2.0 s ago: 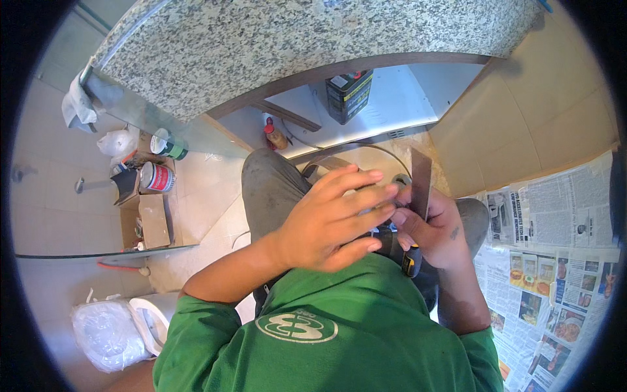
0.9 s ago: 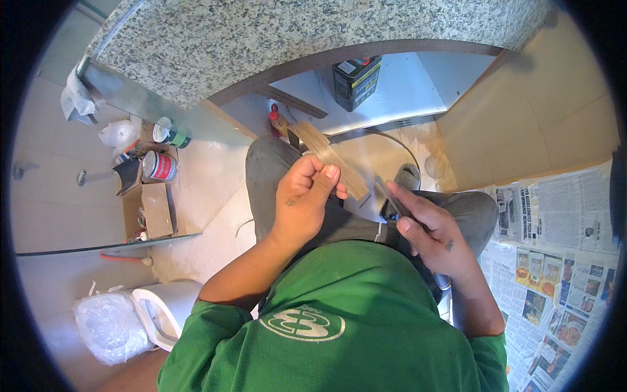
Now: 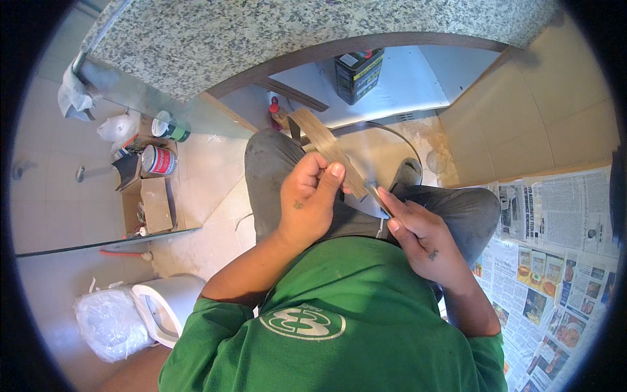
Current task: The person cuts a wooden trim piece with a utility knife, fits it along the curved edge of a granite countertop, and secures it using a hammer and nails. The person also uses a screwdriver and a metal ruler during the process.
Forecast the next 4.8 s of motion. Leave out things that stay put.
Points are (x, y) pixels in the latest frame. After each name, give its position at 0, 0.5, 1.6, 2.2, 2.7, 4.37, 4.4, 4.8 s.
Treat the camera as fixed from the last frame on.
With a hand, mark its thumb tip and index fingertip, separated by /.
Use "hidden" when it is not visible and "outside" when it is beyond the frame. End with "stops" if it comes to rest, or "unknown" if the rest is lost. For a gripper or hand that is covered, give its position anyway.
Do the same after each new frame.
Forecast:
wood-grain edge banding strip: (313, 132) (314, 129) (320, 130) (322, 127) (320, 124) (327, 124) (332, 124) (331, 115)
flat metal file with black and yellow handle: (382, 204) (383, 202) (386, 201) (385, 201) (402, 184) (398, 211) (399, 210) (397, 199)
left hand: (339, 166)/(342, 173) (339, 163)/(342, 170) (339, 161)/(342, 168) (339, 158)/(341, 166) (340, 157)/(339, 163) (350, 152)/(349, 163) (351, 153)/(350, 165) (349, 145)/(351, 155)
right hand: (392, 226)/(383, 190) (392, 224)/(383, 188) (395, 223)/(384, 183) (394, 223)/(386, 184) (407, 203)/(400, 170) (417, 243)/(409, 205) (417, 244)/(410, 206) (420, 239)/(408, 196)

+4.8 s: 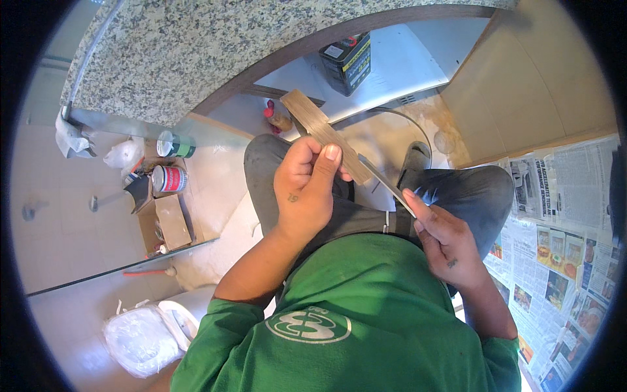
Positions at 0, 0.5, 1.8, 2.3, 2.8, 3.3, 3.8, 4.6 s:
wood-grain edge banding strip: (311, 118) (313, 118) (305, 119) (310, 118) (312, 119) (323, 130) (385, 127) (500, 176)
flat metal file with black and yellow handle: (397, 194) (394, 190) (404, 196) (395, 189) (397, 189) (415, 184) (468, 221) (500, 231)
left hand: (333, 146)/(339, 156) (336, 146)/(340, 157) (326, 144)/(332, 153) (336, 148)/(342, 158) (337, 144)/(340, 157) (344, 161)/(347, 169) (409, 162)/(407, 170) (496, 200)/(487, 206)
right hand: (427, 233)/(407, 190) (422, 229)/(406, 188) (433, 236)/(417, 193) (422, 228)/(407, 187) (423, 229)/(410, 189) (426, 216)/(421, 179) (456, 229)/(451, 201) (495, 223)/(487, 229)

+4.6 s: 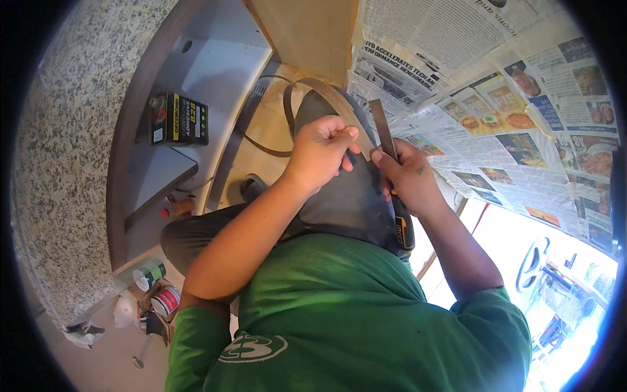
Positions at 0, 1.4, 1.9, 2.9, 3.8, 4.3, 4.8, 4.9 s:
wood-grain edge banding strip: (338, 103) (188, 168) (160, 180) (196, 190) (192, 200) (203, 208) (199, 206) (197, 208)
flat metal file with black and yellow handle: (389, 152) (305, 165) (278, 188) (268, 167) (262, 187) (265, 185) stops
left hand: (355, 129)/(353, 142) (154, 143)/(181, 126) (183, 172)/(175, 147) (152, 170)/(159, 155) (114, 163)/(104, 153) (154, 185)/(161, 178) (149, 196)/(149, 182) (149, 199)/(141, 184)
right hand: (373, 152)/(374, 161) (301, 141)/(274, 162) (275, 164)/(254, 197) (241, 200)/(241, 193) (242, 219)/(246, 216) (247, 217)/(251, 213) (248, 212)/(253, 209) (244, 212)/(250, 209)

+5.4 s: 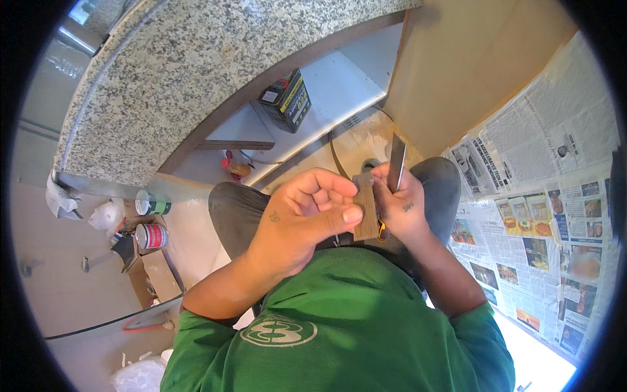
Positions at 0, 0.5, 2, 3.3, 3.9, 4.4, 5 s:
wood-grain edge banding strip: (364, 191) (375, 169) (325, 162) (326, 172) (319, 180) (315, 178) (312, 175)
flat metal file with black and yellow handle: (395, 171) (403, 159) (405, 216) (406, 217) (385, 220) (370, 231) (367, 228)
left hand: (349, 215)/(351, 187) (382, 225)/(377, 171) (352, 196)/(352, 199) (348, 199)/(350, 203) (338, 209)/(340, 214) stops
right hand: (368, 178)/(371, 181) (379, 163)/(382, 151) (407, 236)/(401, 207) (398, 189)/(390, 200) (383, 231)/(374, 212) (377, 243)/(365, 218) (376, 239)/(362, 216)

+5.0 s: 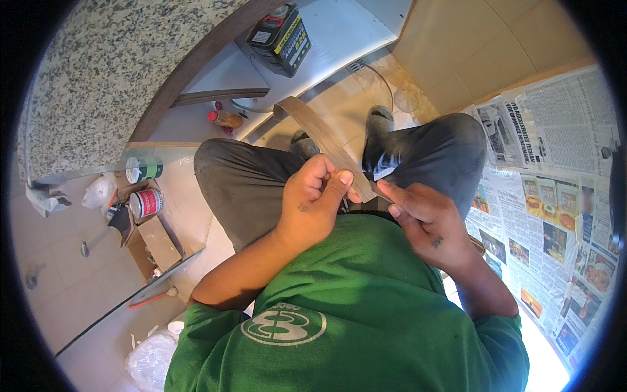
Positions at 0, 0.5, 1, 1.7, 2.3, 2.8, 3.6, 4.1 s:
wood-grain edge banding strip: (315, 127) (321, 131) (317, 128) (321, 131) (325, 133) stops
flat metal file with black and yellow handle: (386, 198) (382, 192) (379, 192) (381, 199) (378, 191) (381, 200) (378, 196) (376, 184)
left hand: (347, 170)/(349, 179) (349, 174)/(349, 186) (349, 178)/(352, 186) (351, 180)/(353, 190) (353, 181)/(356, 189) (352, 182)/(354, 187) (352, 184)/(353, 189) (355, 184)/(360, 187)
right hand: (396, 211)/(382, 183) (396, 210)/(378, 179) (395, 210)/(375, 180) (390, 210)/(379, 184) (384, 200)/(375, 177) (391, 211)/(379, 188) (389, 208)/(376, 183) (384, 195)/(375, 172)

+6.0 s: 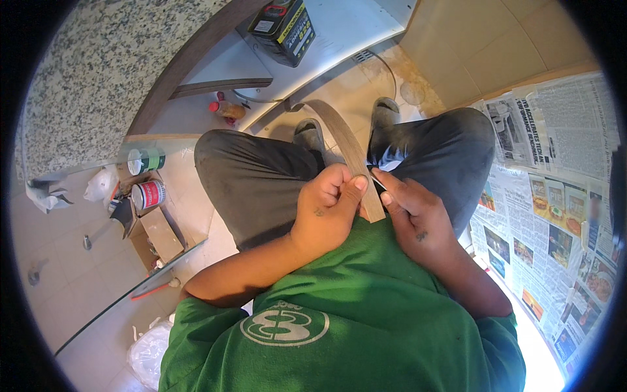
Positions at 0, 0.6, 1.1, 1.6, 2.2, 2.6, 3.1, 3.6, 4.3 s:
left hand: (361, 177)/(362, 191) (353, 164)/(353, 181) (354, 164)/(354, 177) (351, 160)/(352, 175) (357, 167)/(356, 182) (354, 166)/(356, 179) (354, 164)/(357, 177) (356, 167)/(359, 179) (356, 169)/(358, 182)

